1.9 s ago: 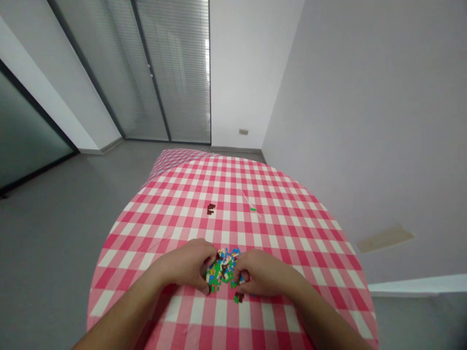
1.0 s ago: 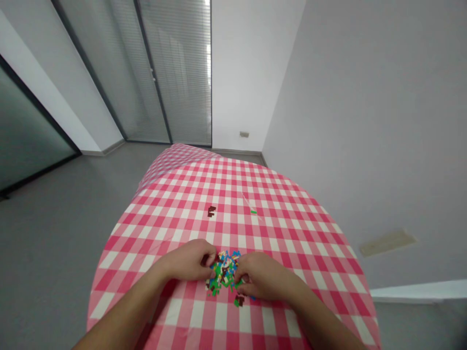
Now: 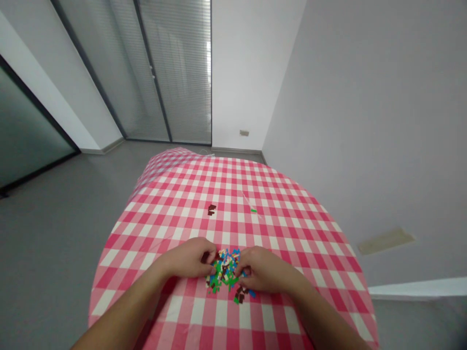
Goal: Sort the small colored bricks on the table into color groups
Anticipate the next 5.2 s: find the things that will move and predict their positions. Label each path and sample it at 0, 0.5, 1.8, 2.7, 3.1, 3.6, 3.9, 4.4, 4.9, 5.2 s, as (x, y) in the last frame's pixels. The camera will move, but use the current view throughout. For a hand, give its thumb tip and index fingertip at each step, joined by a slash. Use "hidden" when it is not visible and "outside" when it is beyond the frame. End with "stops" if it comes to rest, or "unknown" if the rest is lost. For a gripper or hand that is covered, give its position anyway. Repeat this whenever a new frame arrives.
left hand: (209, 270)/(205, 265) (210, 269)/(205, 265) (210, 266)/(204, 264) (209, 266)/(205, 263) (210, 266)/(205, 264) (211, 263)/(213, 262) (211, 266)/(217, 262) (210, 272)/(215, 275) (216, 273)/(225, 276) (217, 295)/(219, 281)
right hand: (244, 281)/(238, 282) (239, 273)/(236, 276) (263, 223)/(255, 220) (264, 220)/(255, 215) (263, 221)/(253, 214) (260, 221)/(252, 214) (253, 226)/(247, 223) (244, 235)/(236, 233) stops

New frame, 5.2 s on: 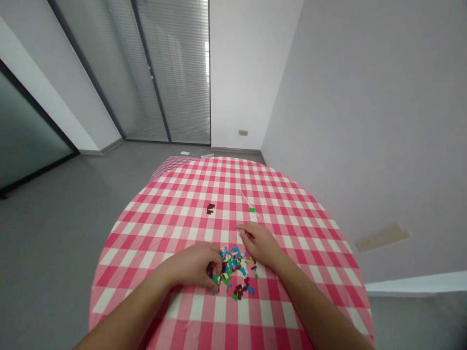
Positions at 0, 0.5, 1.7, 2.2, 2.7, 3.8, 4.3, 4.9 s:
small green brick: hidden hidden (225, 245) (235, 234) (254, 221) (254, 213) stops
left hand: (217, 293)/(218, 279) (212, 283)/(218, 281) (225, 244)/(220, 245) (224, 243)/(220, 244) (222, 242)/(219, 243) (222, 241)/(219, 243) (222, 243)/(219, 244) (215, 263)/(219, 262)
right hand: (243, 233)/(235, 228) (243, 233)/(236, 228) (226, 249)/(224, 245) (238, 235)/(234, 233) (258, 223)/(253, 217) (257, 223)/(251, 217) (256, 223)/(251, 216) (232, 260)/(227, 262)

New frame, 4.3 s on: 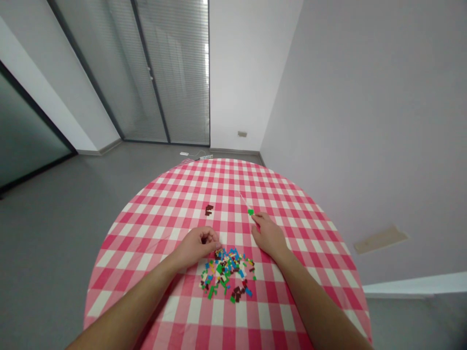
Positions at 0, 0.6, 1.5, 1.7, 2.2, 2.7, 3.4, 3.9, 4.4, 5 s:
small green brick: hidden hidden hidden hidden (219, 256) (223, 244) (237, 235) (257, 220) stops
left hand: (220, 244)/(217, 246) (213, 266)/(217, 264) (216, 270)/(222, 269) (215, 269)/(222, 268) (213, 260)/(220, 258) (223, 244)/(219, 244) (218, 244)/(222, 244) (215, 239)/(218, 241) stops
right hand: (254, 225)/(250, 217) (230, 262)/(225, 264) (237, 249)/(231, 249) (237, 249)/(231, 249) (235, 246)/(231, 245) (225, 251)/(223, 246) (238, 236)/(235, 235) (260, 223)/(257, 222) (257, 218)/(258, 223) (260, 219)/(256, 218)

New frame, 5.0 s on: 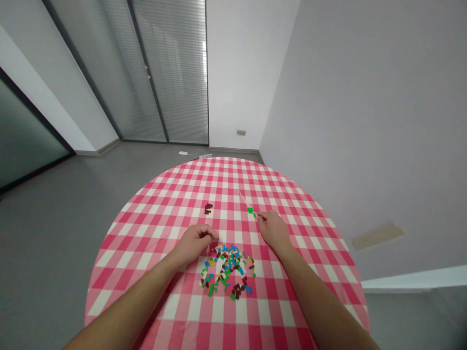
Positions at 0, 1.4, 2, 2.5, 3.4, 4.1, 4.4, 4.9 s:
left hand: (214, 238)/(217, 240) (204, 261)/(208, 261) (203, 295)/(211, 280) (207, 278)/(210, 275) (212, 276)/(210, 272) stops
right hand: (259, 216)/(256, 216) (237, 237)/(235, 238) (231, 272)/(222, 275) (236, 269)/(229, 275) (257, 223)/(252, 224) (254, 223)/(253, 224) (258, 224)/(254, 223) (254, 221)/(253, 223)

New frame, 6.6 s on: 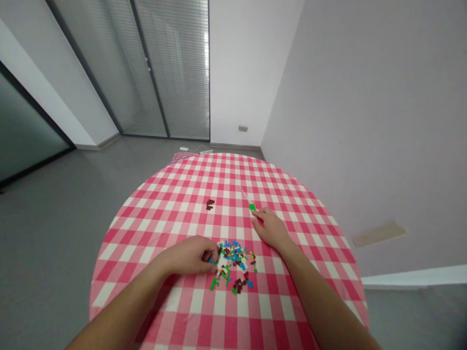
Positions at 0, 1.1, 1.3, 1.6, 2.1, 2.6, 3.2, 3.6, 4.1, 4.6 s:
small green brick: hidden hidden hidden hidden hidden (226, 253) (222, 251) (257, 215) stops
left hand: (214, 271)/(212, 266) (210, 266)/(214, 263) (209, 270)/(213, 266) (207, 271)/(212, 269) (208, 254)/(210, 257) stops
right hand: (254, 219)/(251, 214) (247, 254)/(239, 258) (242, 263)/(233, 267) (231, 270)/(230, 278) (224, 256)/(224, 259) (230, 257)/(224, 255) (225, 253)/(223, 255) (259, 217)/(255, 215) stops

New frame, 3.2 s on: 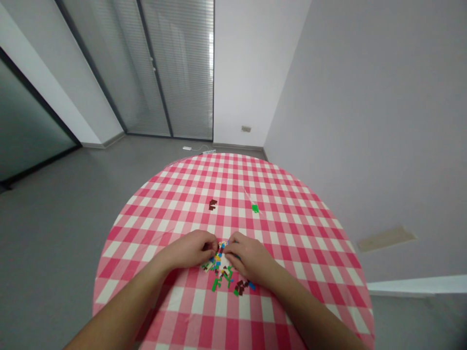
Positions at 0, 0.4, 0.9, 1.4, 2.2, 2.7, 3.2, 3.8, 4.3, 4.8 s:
small green brick: (225, 252) (260, 217) (260, 216) stops
left hand: (210, 252)/(213, 258) (211, 253)/(213, 257) (211, 252)/(213, 257) (210, 252)/(213, 258) (210, 252)/(212, 258) (211, 245)/(216, 246) (207, 256)/(217, 256) (203, 254)/(212, 258) (203, 264)/(213, 265) (203, 262)/(213, 264)
right hand: (228, 254)/(225, 256) (262, 219)/(258, 216) (260, 218)/(259, 217) (261, 220)/(258, 220) (263, 219)/(257, 215) (262, 220)/(256, 216) (244, 250)/(242, 252) (255, 263)/(244, 267) (252, 262)/(246, 269) (254, 242)/(249, 243)

